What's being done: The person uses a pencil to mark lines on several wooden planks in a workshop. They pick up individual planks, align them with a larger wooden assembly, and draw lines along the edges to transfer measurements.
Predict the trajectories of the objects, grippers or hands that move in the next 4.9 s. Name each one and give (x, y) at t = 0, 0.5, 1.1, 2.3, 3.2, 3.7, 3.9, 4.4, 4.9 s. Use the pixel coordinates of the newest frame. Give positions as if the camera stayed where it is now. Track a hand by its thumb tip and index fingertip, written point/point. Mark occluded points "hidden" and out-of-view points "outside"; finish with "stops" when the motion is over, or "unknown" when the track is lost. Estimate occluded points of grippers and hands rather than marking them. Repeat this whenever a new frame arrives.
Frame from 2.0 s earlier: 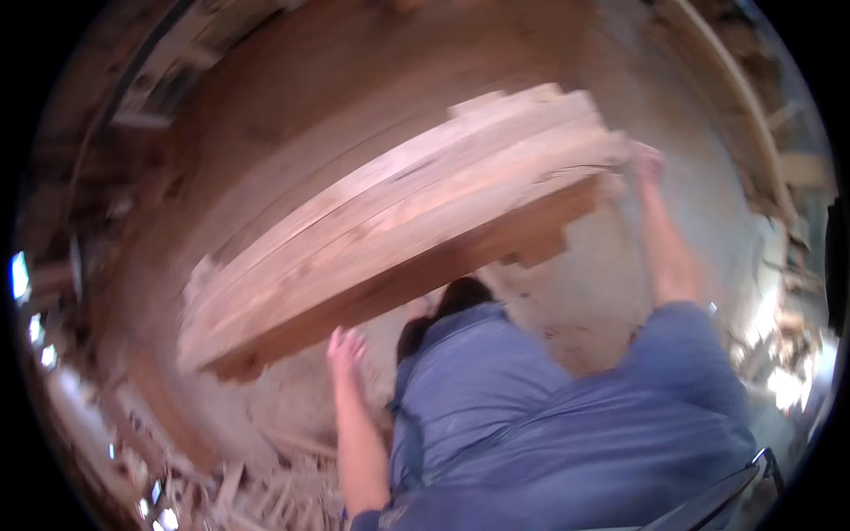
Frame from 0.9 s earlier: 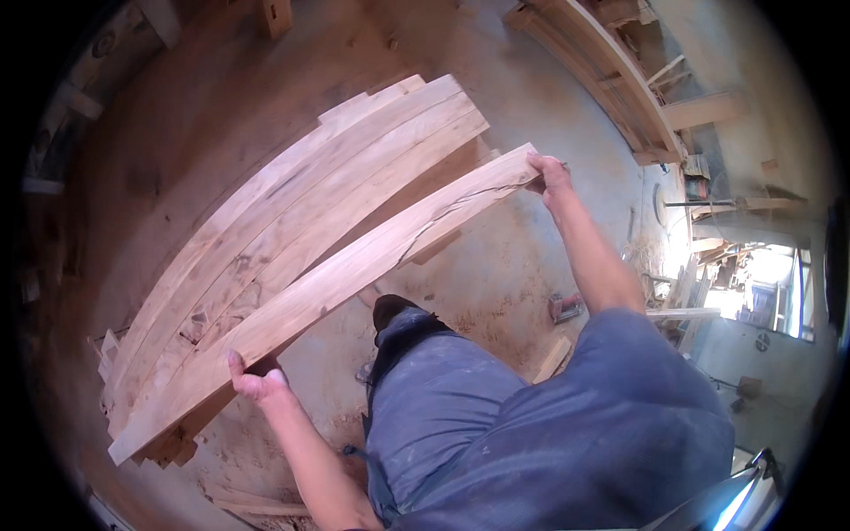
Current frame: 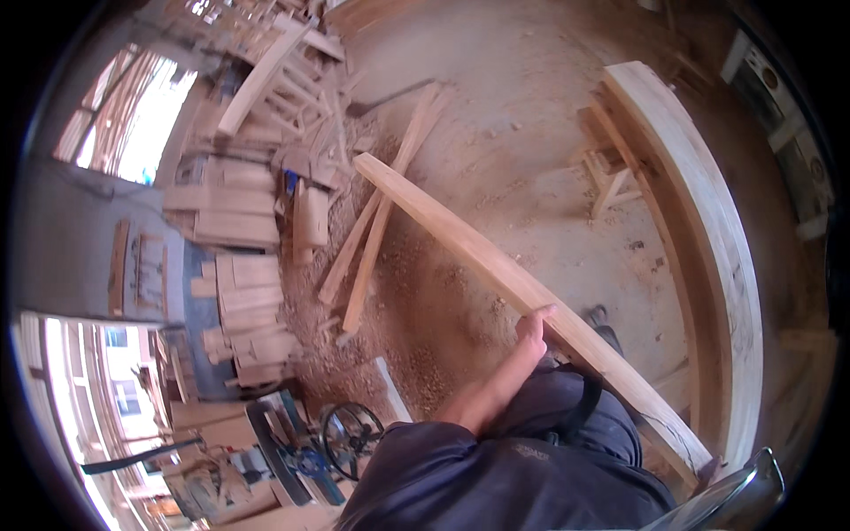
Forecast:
long wooden plank with a dark crack: (521, 285) (526, 296) (441, 207) (421, 158) stops
long smooth pale wooden plank: (674, 300) (674, 300) (674, 300) (674, 300) (674, 300) (743, 335) (742, 321) (751, 305) (758, 285)
red pencil: hidden hidden hidden hidden (708, 353) (748, 351) (750, 347) (759, 329) (762, 341)
left hand: (551, 306)/(545, 308) (469, 268)/(474, 267) (367, 203)/(377, 199) (465, 241)/(460, 233) (713, 240)/(724, 226) (717, 259)/(726, 239) (716, 260)/(726, 239) (736, 262)/(736, 250) (732, 254)/(746, 248)
right hand: (713, 454)/(714, 459) (757, 248)/(761, 254) outside/(505, 2) (605, 323)/(602, 329) (708, 345)/(708, 350) (744, 345)/(756, 344) (745, 342)/(758, 342) (760, 324)/(757, 330) (761, 334)/(764, 335)

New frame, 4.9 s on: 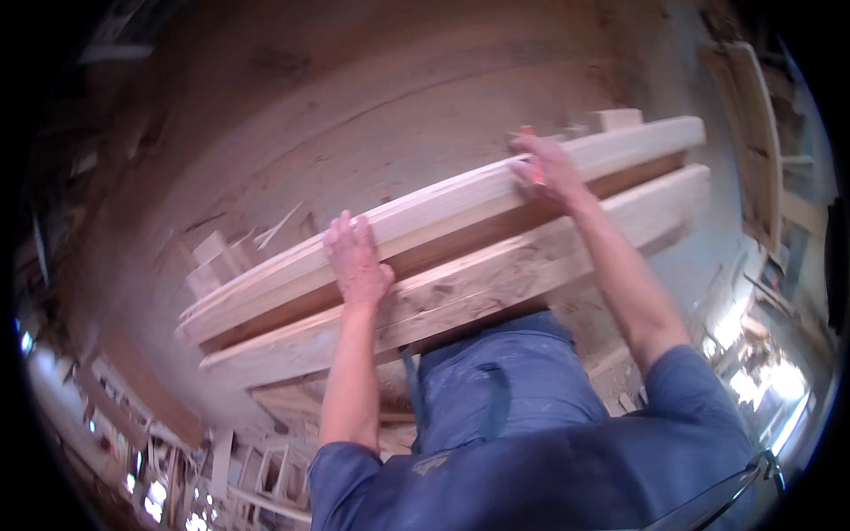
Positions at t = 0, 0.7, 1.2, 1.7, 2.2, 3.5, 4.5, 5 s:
long smooth pale wooden plank: (432, 215) (362, 254) (405, 314) (405, 312) (482, 283) (482, 283) (482, 283) (542, 214)
red pencil: (534, 159) (550, 148) (611, 224) (603, 202) (568, 314) (554, 288) (689, 176) (717, 146)
left hand: (380, 260)/(364, 216) (367, 266)/(361, 239) (411, 332)/(398, 298) (414, 321)/(392, 294) (498, 351)/(497, 328) (471, 402)/(451, 395) (563, 394)/(548, 390) (620, 379)/(604, 381)
right hand: (519, 165)/(522, 146) (562, 181)/(541, 161) (604, 237)/(593, 202) (599, 221)/(591, 199) (552, 327)/(559, 314) (539, 294)/(537, 292) (701, 232)/(701, 222) (712, 163)/(714, 145)

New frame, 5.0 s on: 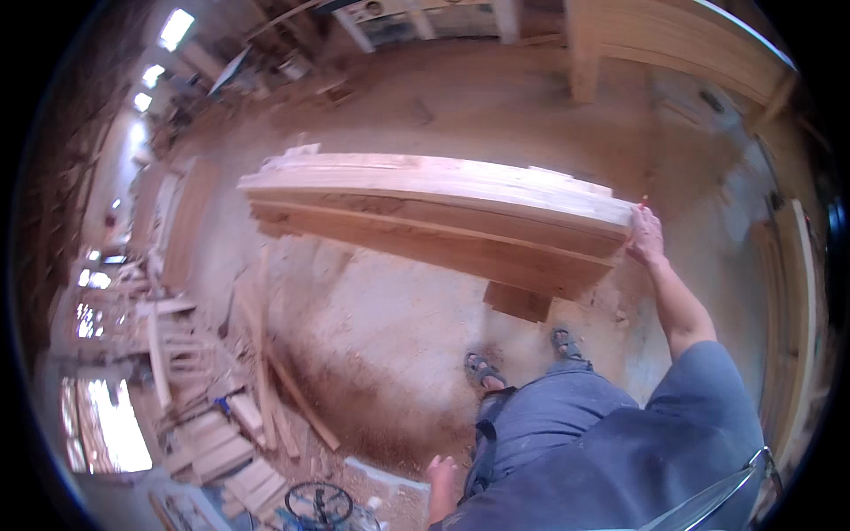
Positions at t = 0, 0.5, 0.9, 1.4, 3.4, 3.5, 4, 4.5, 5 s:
long smooth pale wooden plank: (432, 186) (426, 209) (416, 203) (353, 186) (305, 249) (309, 249) (290, 285) (316, 289) (373, 299)
red pencil: (641, 208) (632, 254) (720, 291) hidden hidden hidden hidden hidden hidden
left hand: (453, 458)/(440, 454) (504, 404)/(485, 394) (507, 282)/(519, 245) (335, 500)/(346, 398) (360, 262)/(373, 260) (349, 264)/(362, 262) (321, 289)/(330, 288) (338, 293)/(348, 292) (382, 298)/(388, 297)
right hand: (637, 230)/(636, 206) (629, 267)/(630, 257) (676, 346)/(700, 278) outside/(771, 470) (603, 335)/(604, 341) (594, 325)/(596, 331) (550, 296)/(554, 304) (576, 372)/(576, 382) (625, 349)/(629, 353)

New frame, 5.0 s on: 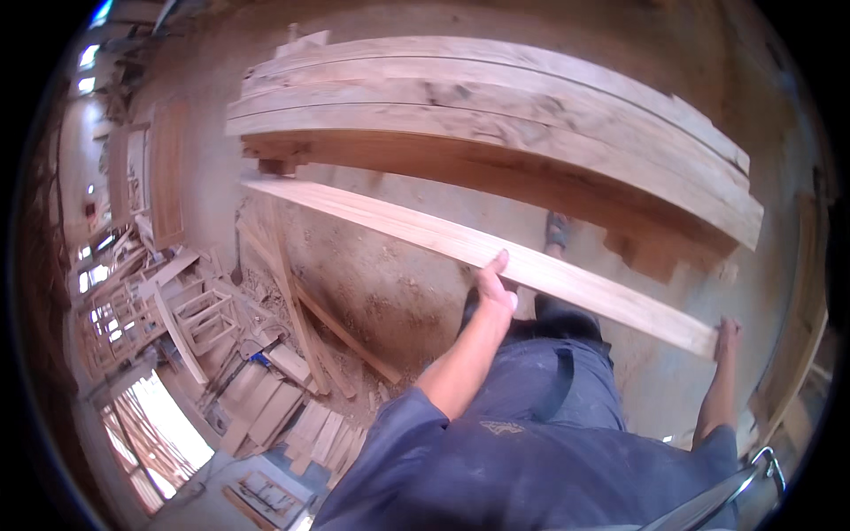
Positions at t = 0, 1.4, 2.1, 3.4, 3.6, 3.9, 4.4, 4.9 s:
long smooth pale wooden plank: (485, 252) (467, 205) (457, 207) stops
long wooden plank with dark swirled grain: (505, 133) (505, 133) (466, 127) (486, 149) (480, 149) (441, 146) (440, 96) (506, 90)
red pencil: hidden (672, 244) (630, 186) (617, 185) (614, 180) (619, 171) (627, 154) (634, 136)
left hand: (503, 253)/(503, 245) (403, 188)/(414, 197) (361, 109)/(354, 132) (367, 145)/(372, 146) (365, 147)/(371, 147) (346, 152)/(353, 146) (356, 119)/(358, 120) (354, 91)/(343, 102)
right hand: (727, 318)/(728, 322) (661, 239)/(669, 227) (625, 194)/(630, 169) (617, 197)/(615, 173) (615, 190)/(614, 174) (620, 196)/(619, 173) (631, 143)/(626, 125) (635, 151)/(631, 116)

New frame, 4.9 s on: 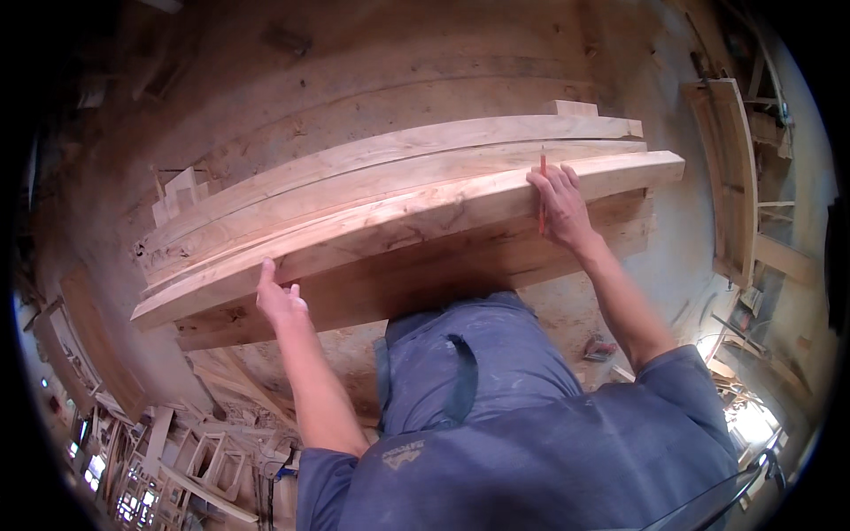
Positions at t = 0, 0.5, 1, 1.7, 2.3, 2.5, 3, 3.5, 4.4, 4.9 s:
long wooden plank with dark swirled grain: (418, 215) (415, 210) (436, 199) (348, 216) (414, 202) (416, 203) (472, 198) (468, 112) (368, 114) (368, 114)
red pencil: (542, 192) (545, 171) (503, 185) (433, 211) (440, 253) (497, 174) (510, 193) (490, 86) (548, 147) (572, 177)
left hand: (267, 259)/(258, 266) (330, 250)/(328, 207) (335, 245)/(330, 202) (386, 233)/(373, 198) (384, 237)/(377, 193) (358, 244)/(357, 197) (337, 259)/(342, 213) (316, 163)/(323, 113) (325, 171)/(299, 149) (339, 221)/(342, 227)
right hand: (544, 203)/(534, 177) (546, 195)/(532, 170) (487, 208)/(494, 186) (421, 212)/(427, 212) (434, 255)/(437, 250) (483, 193)/(482, 164) (515, 213)/(514, 192) (491, 101)/(491, 88) (521, 168)/(523, 145) (574, 188)/(565, 170)

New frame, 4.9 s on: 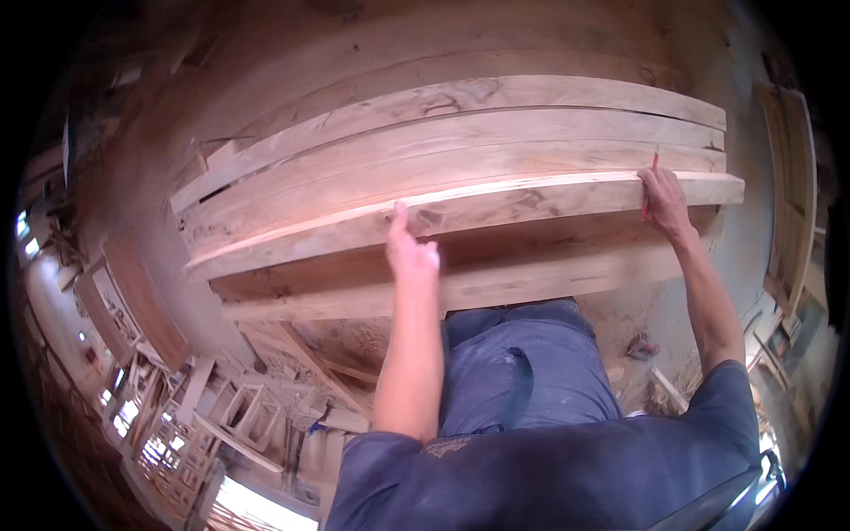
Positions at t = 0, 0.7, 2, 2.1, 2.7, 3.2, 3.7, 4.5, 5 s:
long wooden plank with dark knots: (458, 208) (445, 248) (457, 335) (456, 334) (485, 399) (517, 427) (484, 409) (588, 443) (612, 529)
red pencil: (649, 183) (658, 210) hidden hidden (626, 382) (673, 419) (699, 413) (732, 402) (715, 468)
left hand: (396, 208)/(399, 211) (404, 263)/(396, 249) (539, 338)/(525, 318) (550, 338)/(535, 322) (537, 379)/(544, 358) (513, 401)/(536, 384) (515, 409)/(548, 386) (521, 426)/(544, 396) (536, 478)/(527, 453)
right hand: (649, 195)/(644, 175) (658, 231)/(648, 194) (637, 324)/(644, 324) (631, 330)/(639, 330) (616, 394)/(624, 380) (659, 417)/(651, 409) (458, 406)/(457, 409) (727, 396)/(723, 392) (691, 492)/(718, 458)

